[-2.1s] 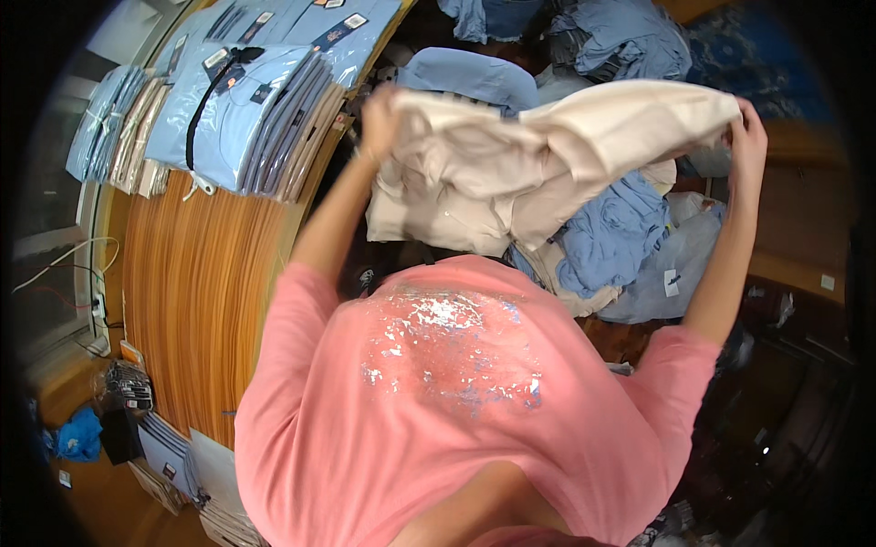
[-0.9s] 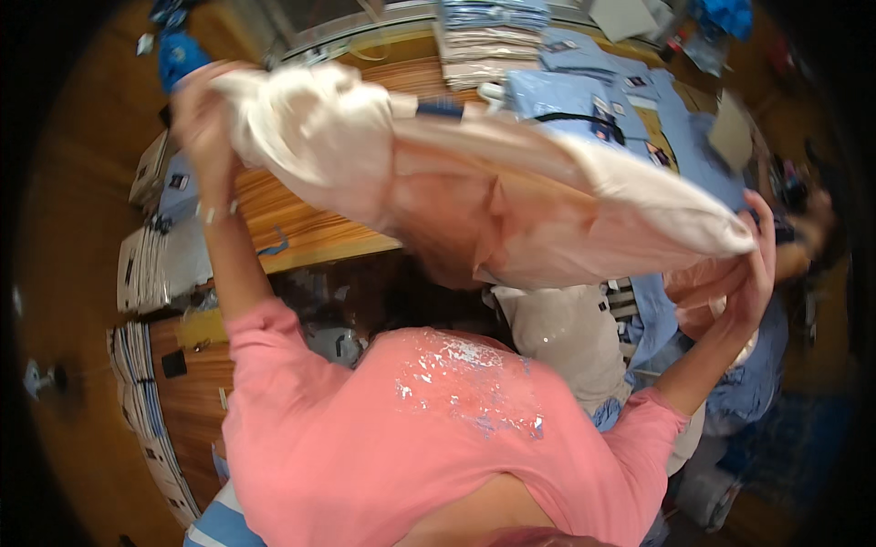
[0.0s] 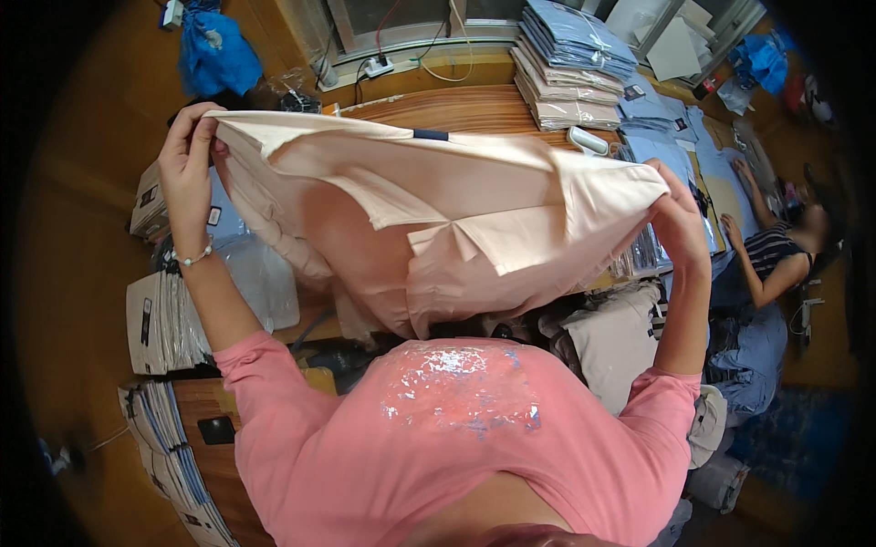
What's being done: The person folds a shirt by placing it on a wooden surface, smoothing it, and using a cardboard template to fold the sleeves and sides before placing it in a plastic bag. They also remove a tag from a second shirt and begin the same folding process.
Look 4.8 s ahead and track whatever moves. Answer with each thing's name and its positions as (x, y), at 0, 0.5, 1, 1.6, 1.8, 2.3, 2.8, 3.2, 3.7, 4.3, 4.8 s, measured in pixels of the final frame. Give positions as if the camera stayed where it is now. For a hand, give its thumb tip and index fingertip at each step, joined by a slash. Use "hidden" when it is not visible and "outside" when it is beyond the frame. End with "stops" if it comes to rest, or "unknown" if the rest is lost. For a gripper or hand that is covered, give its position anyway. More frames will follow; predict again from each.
beige long-sleeved shirt: (431, 219) (456, 196) (496, 120) (430, 177) (437, 176) (432, 207) (429, 210) (429, 211) (430, 201) (429, 195) (442, 212)
left hand: (209, 115)/(219, 112) (336, 36)/(339, 37) (320, 46)/(323, 42) (333, 337)/(326, 329) (341, 286)/(331, 288) (301, 321)/(297, 319) (330, 225)/(329, 212) (301, 177)/(296, 183) (326, 186)/(315, 178) (326, 207)/(319, 192) (342, 230)/(335, 212)
right hand: (647, 192)/(630, 174) (678, 145)/(690, 149) (576, 147)/(582, 133) (549, 215)/(563, 201) (545, 223)/(557, 212) (577, 258)/(575, 238) (570, 215)/(575, 194) (498, 137)/(501, 123) (506, 119)/(511, 113) (517, 170)/(526, 151) (576, 255)/(592, 240)

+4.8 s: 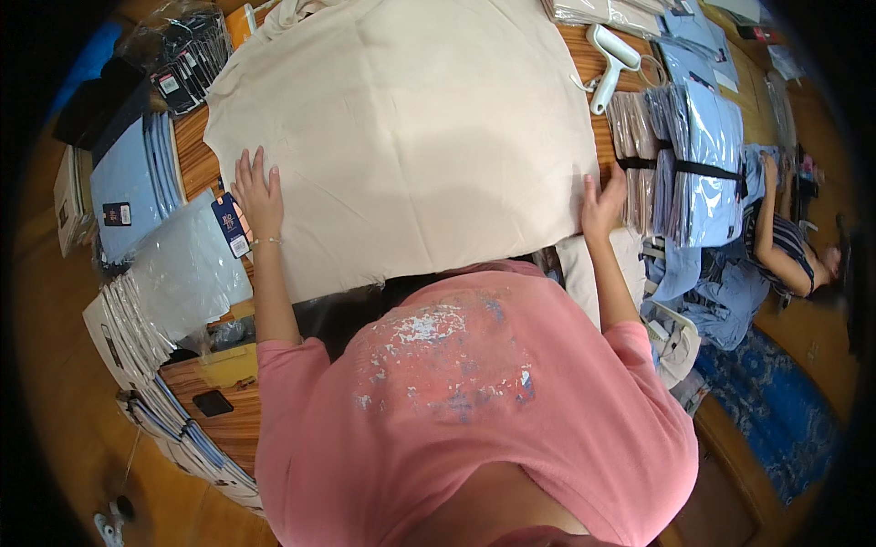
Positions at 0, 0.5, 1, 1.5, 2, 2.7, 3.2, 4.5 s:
beige long-sleeved shirt: (404, 144) (397, 151) (375, 157) (301, 176) stops
translucent folding template sheet: hidden hidden hidden hidden (181, 325) (176, 317) (142, 377) (254, 188)
left hand: (275, 169)/(260, 148) (280, 171)/(264, 150) (213, 277)/(197, 260) (203, 268)/(181, 264) (223, 308)/(212, 303) (226, 300)/(216, 297) (178, 334)/(166, 343) (303, 215)/(278, 203)
right hand: (578, 181)/(599, 165) (598, 216)/(615, 202) (556, 121)/(570, 96) (411, 162)/(397, 138) (209, 244)/(215, 234) (168, 235)/(180, 227) (204, 281)/(192, 266) (351, 135)/(349, 103)

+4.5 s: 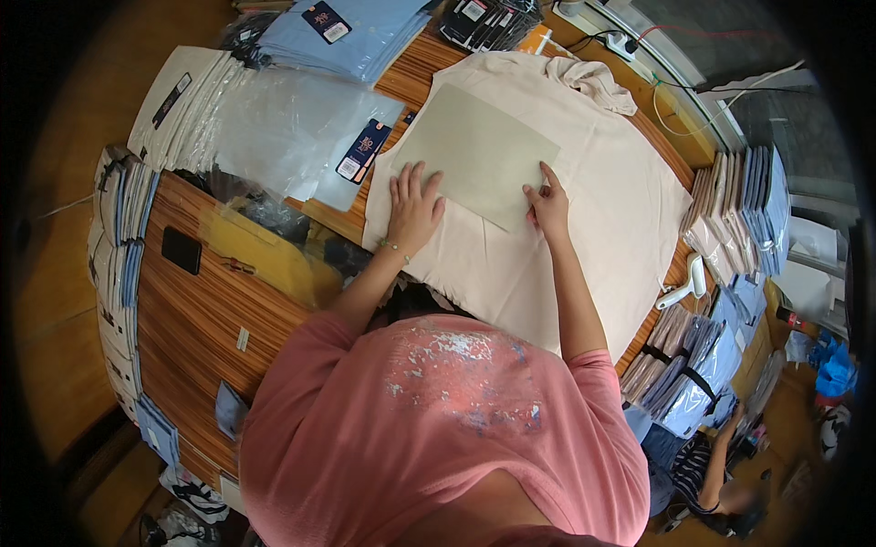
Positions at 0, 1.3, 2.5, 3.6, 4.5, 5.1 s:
beige long-sleeved shirt: (547, 205) (555, 225) (611, 203) (546, 203) (517, 195) (565, 242)
translucent folding template sheet: (479, 155) (461, 137) stops
left hand: (442, 200)/(437, 173) (393, 267)/(409, 267) (530, 154)/(534, 149) (411, 181)/(401, 184) (423, 191)/(412, 178) (374, 209)/(390, 209)
right hand: (527, 189)/(542, 167) (600, 379)/(600, 380) (670, 285)/(665, 277) (434, 155)/(434, 150) (616, 84)/(614, 74) (590, 332)/(587, 320)

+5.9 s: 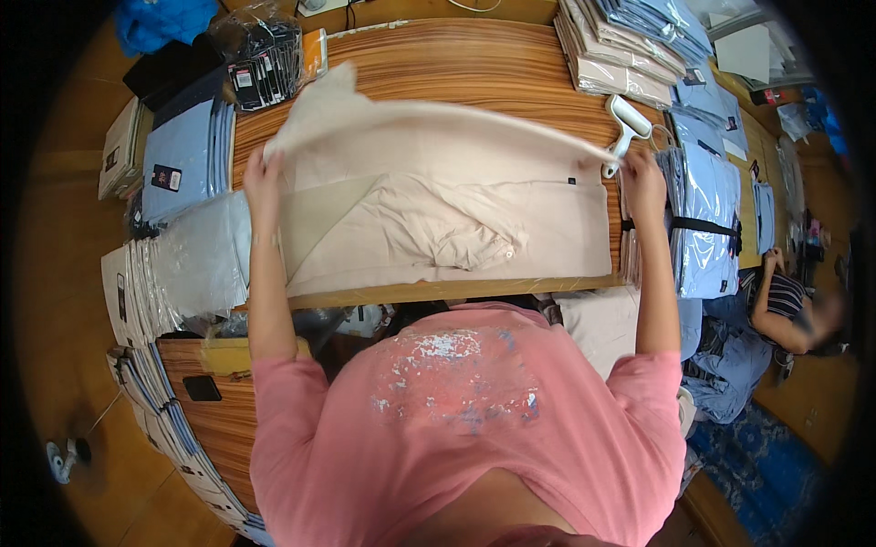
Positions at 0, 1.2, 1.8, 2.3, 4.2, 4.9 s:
beige long-sleeved shirt: (438, 198) (377, 248) (430, 233) (445, 228) (408, 238) (398, 226)
left hand: (279, 155)/(277, 147) (351, 219)/(363, 240) (305, 216)/(294, 202) (446, 255)/(441, 217) (462, 289)/(469, 264) (329, 247)/(321, 240)
right hand: (622, 165)/(623, 159) (361, 357)/(343, 341) (532, 211)/(538, 202) (596, 178)/(604, 181) (516, 201)/(501, 195) (383, 168)/(391, 163)

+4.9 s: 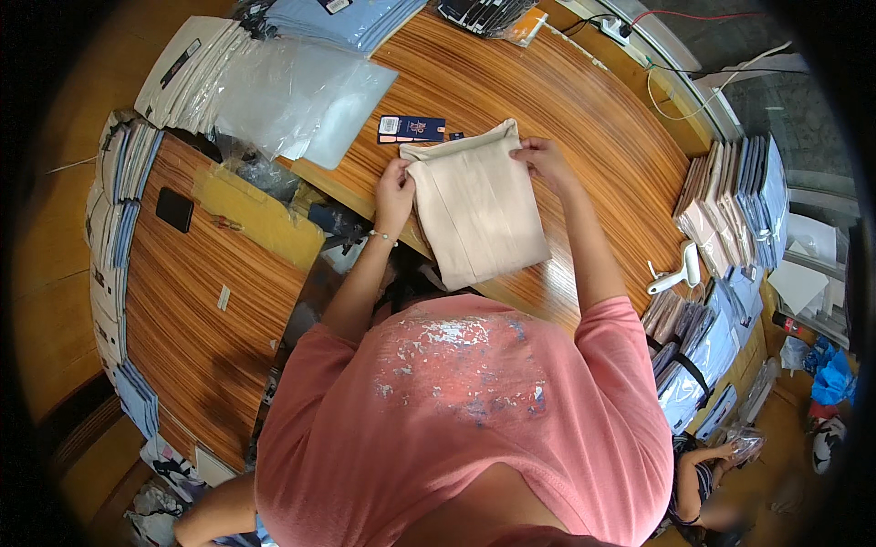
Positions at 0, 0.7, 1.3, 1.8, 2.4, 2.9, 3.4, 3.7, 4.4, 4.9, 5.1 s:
beige long-sleeved shirt: (476, 205) (476, 206) (477, 204) (479, 201) (537, 223) (515, 234) stops
clear plastic bag: hidden hidden hidden hidden hidden hidden hidden hidden (273, 86) (290, 62) (379, 33)
navy hang tag: (412, 130) (412, 130) (412, 130) (412, 130) (412, 130) (412, 130) (516, 225) (531, 237) (541, 244) (548, 249) (551, 251)
left hand: (411, 175)/(410, 164) (407, 166)/(410, 160) (401, 155)/(409, 160) (412, 156)/(401, 153) (453, 244)/(472, 249) (446, 263)/(439, 258) (499, 246)/(500, 229) (501, 243)/(506, 225) (301, 94)/(301, 82) (321, 107)/(308, 89) (352, 73)/(351, 66)
right hand: (509, 154)/(517, 156) (510, 142)/(505, 145) (510, 133)/(509, 125) (505, 131)/(511, 130) (570, 308)/(566, 298) (522, 313)/(532, 309) (534, 264)/(537, 260) (529, 250)/(538, 237) (344, 98)/(342, 90) (366, 37)/(368, 40) (481, 23)/(480, 28)

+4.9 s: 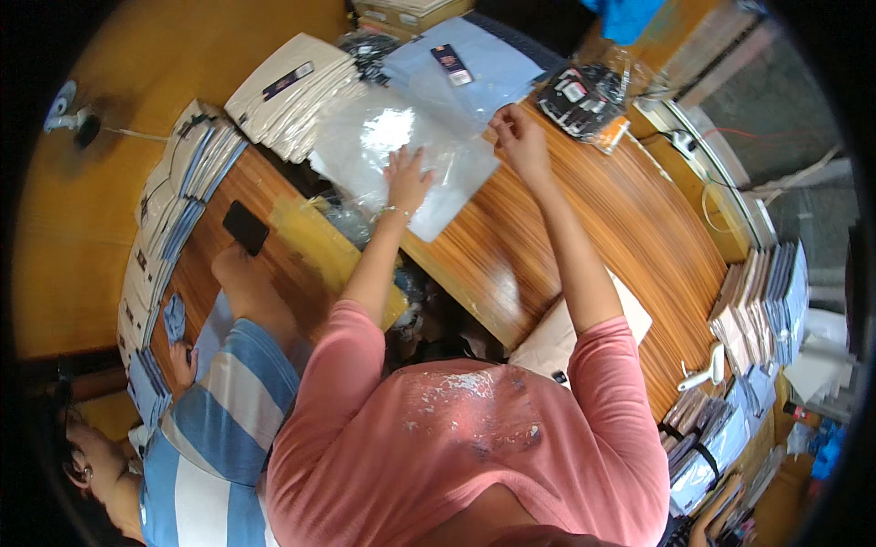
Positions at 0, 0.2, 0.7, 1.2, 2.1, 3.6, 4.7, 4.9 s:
beige long-sleeved shirt: (568, 332) (568, 332) (568, 332) (568, 332) (568, 332) (575, 330) (617, 284) (641, 288)
clear plastic bag: (418, 123) (516, 128) (674, 252) (648, 246) (643, 251) (602, 297) (611, 294) (640, 294)
left hand: (425, 172)/(415, 150) (478, 156)/(475, 147) (655, 244)/(658, 238) (614, 225)/(629, 240) (615, 235)/(619, 232) (533, 320)/(543, 310) (564, 341)/(613, 308) (602, 306)/(626, 290)
right hand: (493, 123)/(494, 126) (602, 145)/(600, 149) (663, 311)/(663, 314) (685, 299)/(689, 299) (668, 294)/(659, 298) (597, 372)/(601, 373) (602, 354)/(604, 364) (640, 350)/(635, 345)

